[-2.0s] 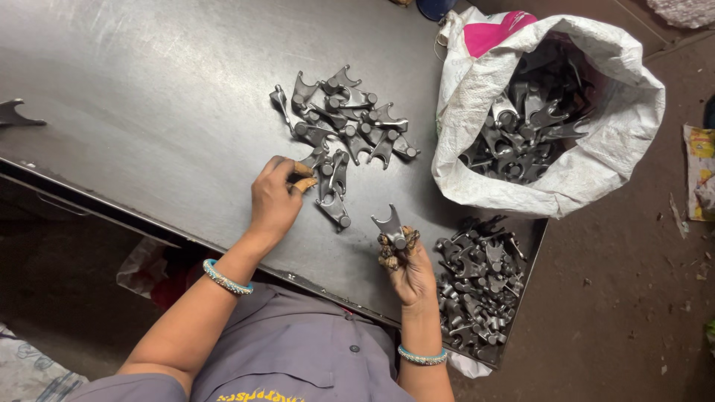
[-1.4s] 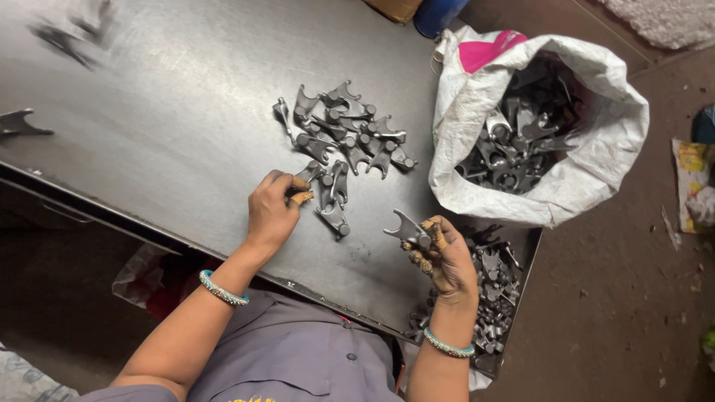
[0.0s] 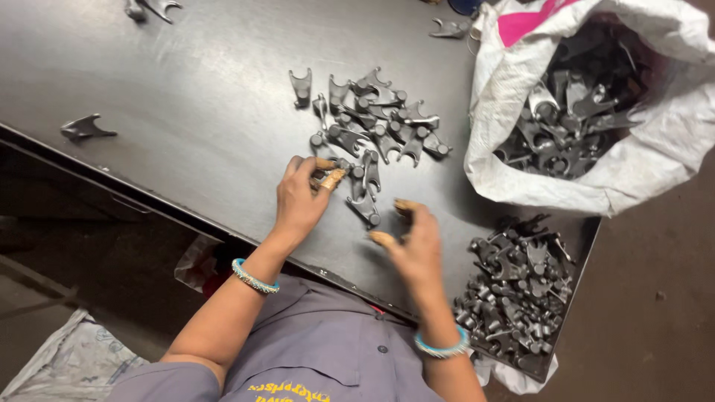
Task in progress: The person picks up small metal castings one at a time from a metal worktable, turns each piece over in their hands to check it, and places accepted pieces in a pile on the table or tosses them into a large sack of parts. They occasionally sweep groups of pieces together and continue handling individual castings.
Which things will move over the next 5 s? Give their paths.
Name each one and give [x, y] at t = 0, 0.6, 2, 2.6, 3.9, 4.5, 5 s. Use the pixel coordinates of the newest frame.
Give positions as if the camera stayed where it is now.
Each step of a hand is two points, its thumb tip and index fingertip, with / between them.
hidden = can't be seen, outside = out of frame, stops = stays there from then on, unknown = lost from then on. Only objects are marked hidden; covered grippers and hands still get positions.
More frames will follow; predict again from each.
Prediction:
forked metal casting: [363, 210] [415, 234] hidden hidden hidden hidden hidden
forked metal casting: [371, 171] [371, 171] [434, 248] [408, 233] hidden hidden hidden
forked metal casting: [356, 184] [356, 184] [356, 184] [356, 184] [394, 241] [391, 236] hidden
forked metal casting: [333, 170] [340, 178] [398, 196] stops
left hand: [331, 179]/[328, 166] [341, 181]/[338, 158] [390, 218]/[383, 182] [389, 218]/[394, 224] [377, 215]/[381, 205] [386, 219]/[389, 227] [401, 215]/[394, 200]
right hand: [371, 234]/[401, 204] [429, 237]/[418, 227] [457, 253]/[461, 227] [427, 246]/[423, 232] [404, 248]/[414, 228] [426, 240]/[411, 234] [441, 156]/[457, 128]

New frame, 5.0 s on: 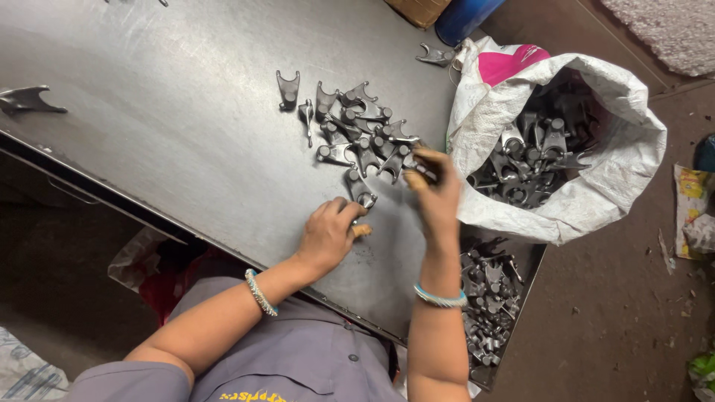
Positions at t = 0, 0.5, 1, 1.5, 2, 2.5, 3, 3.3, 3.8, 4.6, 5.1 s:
forked metal casting: [363, 203] [344, 207] [360, 229] [354, 233] [350, 229] [353, 228] [362, 226] [368, 235] [343, 200] [315, 105] hidden
forked metal casting: hidden hidden hidden hidden hidden hidden [380, 238] [380, 238] [373, 222] [367, 221] [374, 246]
forked metal casting: hidden [389, 188] [383, 203] stops
left hand: [367, 225]/[362, 209] [326, 199]/[333, 196] [341, 232]/[344, 221] [341, 238]/[341, 228] [341, 233]/[340, 222] [345, 232]/[344, 223] [342, 221]/[345, 213] [348, 232]/[351, 224] [352, 197]/[349, 196] [339, 99]/[338, 91] [345, 227]/[351, 208]
right hand: [410, 173]/[426, 150] [377, 197]/[392, 162] [370, 245]/[382, 227] [353, 250]/[368, 233] [361, 234]/[367, 214] [366, 233]/[371, 220] [409, 252]/[420, 245] [389, 253]/[411, 232] [374, 237]/[396, 220] [365, 240]/[378, 230] [376, 264]/[400, 250]

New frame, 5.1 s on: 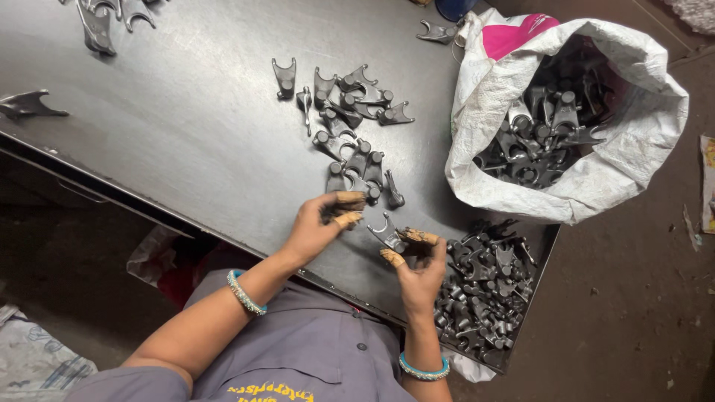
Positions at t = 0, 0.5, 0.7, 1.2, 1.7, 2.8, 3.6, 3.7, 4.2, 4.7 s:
bunch of forked metal castings: [112, 17] [112, 17] [112, 17] [112, 17] [112, 17] [112, 17] outside outside outside [254, 61]
left hand: [357, 216]/[362, 196] [371, 231]/[372, 219] [368, 231]/[370, 220] [352, 227]/[357, 201] [344, 202]/[340, 161] [243, 100]/[179, 44] outside outside outside [296, 66]/[290, 42]
right hand: [389, 251]/[414, 236] [408, 243]/[398, 235] [405, 244]/[400, 233] [414, 229]/[414, 225] [388, 206]/[412, 187] [377, 200]/[394, 150] [376, 204]/[379, 146] [375, 203]/[378, 145] [374, 221]/[385, 163] [360, 224]/[375, 166]

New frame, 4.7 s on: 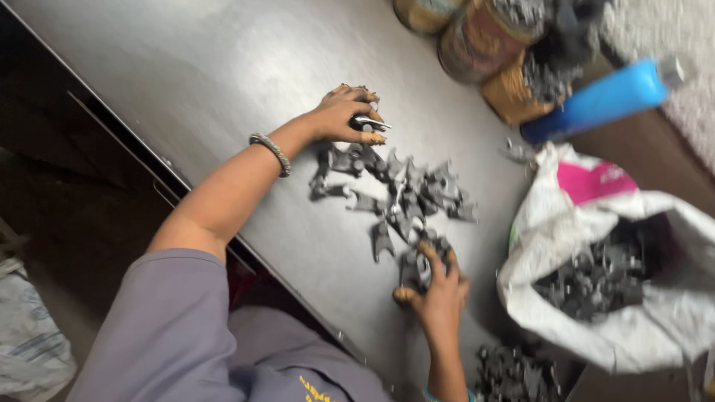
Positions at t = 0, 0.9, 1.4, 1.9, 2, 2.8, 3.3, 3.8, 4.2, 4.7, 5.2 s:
bunch of forked metal castings: [357, 134] [380, 223] [387, 227] stops
forked metal casting: hidden [412, 285] [415, 319] [414, 313] [413, 309] hidden hidden hidden hidden hidden hidden
forked metal casting: hidden hidden [433, 290] [433, 290] [433, 290] [436, 295] [457, 299] hidden hidden hidden hidden
forked metal casting: hidden [444, 257] [444, 257] [444, 257] [444, 257] [444, 257] [444, 257] [444, 257] [456, 276] [452, 290] [462, 261]
left hand: [390, 147]/[388, 123] [396, 229]/[372, 191] [395, 295]/[405, 289] [395, 295]/[397, 293] [394, 293]/[396, 292] [363, 306]/[373, 264] [356, 292]/[375, 258] [360, 283]/[379, 252] [377, 296]/[384, 254] [437, 302]/[437, 269] [408, 282]/[406, 248]
right hand: [396, 297]/[426, 248] [407, 303]/[423, 274] [435, 336]/[452, 312] [430, 329]/[433, 307] [430, 326]/[429, 308] [424, 307]/[453, 288] [467, 309]/[458, 296] [435, 258]/[459, 235] [434, 272]/[458, 262] [465, 291]/[472, 271] [430, 263]/[457, 236]

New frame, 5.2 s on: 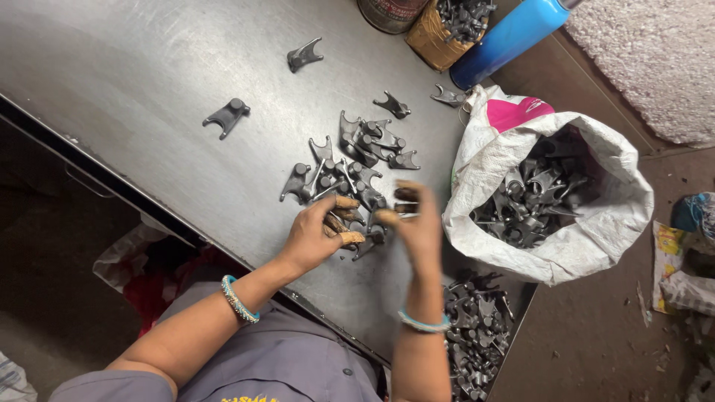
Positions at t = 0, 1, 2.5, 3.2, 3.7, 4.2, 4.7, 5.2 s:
forked metal casting: [370, 241] [387, 230] hidden hidden hidden hidden hidden hidden
forked metal casting: hidden hidden [368, 245] [408, 245] [425, 245] hidden hidden hidden
forked metal casting: hidden hidden [355, 213] [355, 213] [355, 213] [349, 203] [404, 244] [408, 251]
left hand: [358, 236]/[352, 203] [363, 214]/[368, 217] [345, 236]/[339, 215] [349, 242]/[349, 221] [335, 256]/[333, 217] [321, 256]/[333, 219] [333, 257]/[337, 222] [335, 259]/[338, 222]
right hand: [379, 217]/[402, 187] [401, 241]/[407, 217] [444, 229]/[473, 208] [415, 258]/[414, 243] [439, 253]/[429, 231] [342, 213]/[350, 189] [390, 255]/[412, 237] [418, 256]/[418, 235]

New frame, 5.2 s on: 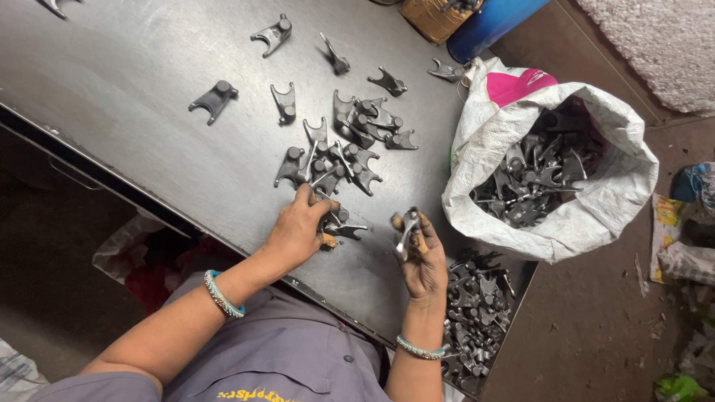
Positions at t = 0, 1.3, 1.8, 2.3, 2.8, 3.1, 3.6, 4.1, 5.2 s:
forked metal casting: hidden [378, 231] [369, 238] [551, 374] hidden hidden hidden hidden hidden
forked metal casting: [346, 230] [346, 230] [346, 230] [346, 230] [346, 230] [364, 221] [373, 244] [385, 247] [448, 234]
forked metal casting: [213, 100] [213, 100] [213, 100] [213, 100] [213, 100] [213, 100] [272, 111] [273, 117] [273, 117]
forked metal casting: hidden hidden [163, 166] [163, 166] [163, 166] [213, 149] [284, 142] stops
left hand: [334, 243]/[336, 206] [361, 245]/[362, 209] [355, 232]/[357, 232] unknown
right hand: [418, 237]/[417, 216] [409, 241]/[422, 214] [373, 255]/[378, 240] [538, 362]/[549, 383] [519, 347]/[527, 349] [365, 246]/[369, 226] [364, 253]/[376, 233] [390, 259]/[409, 243] [452, 224]/[443, 223]

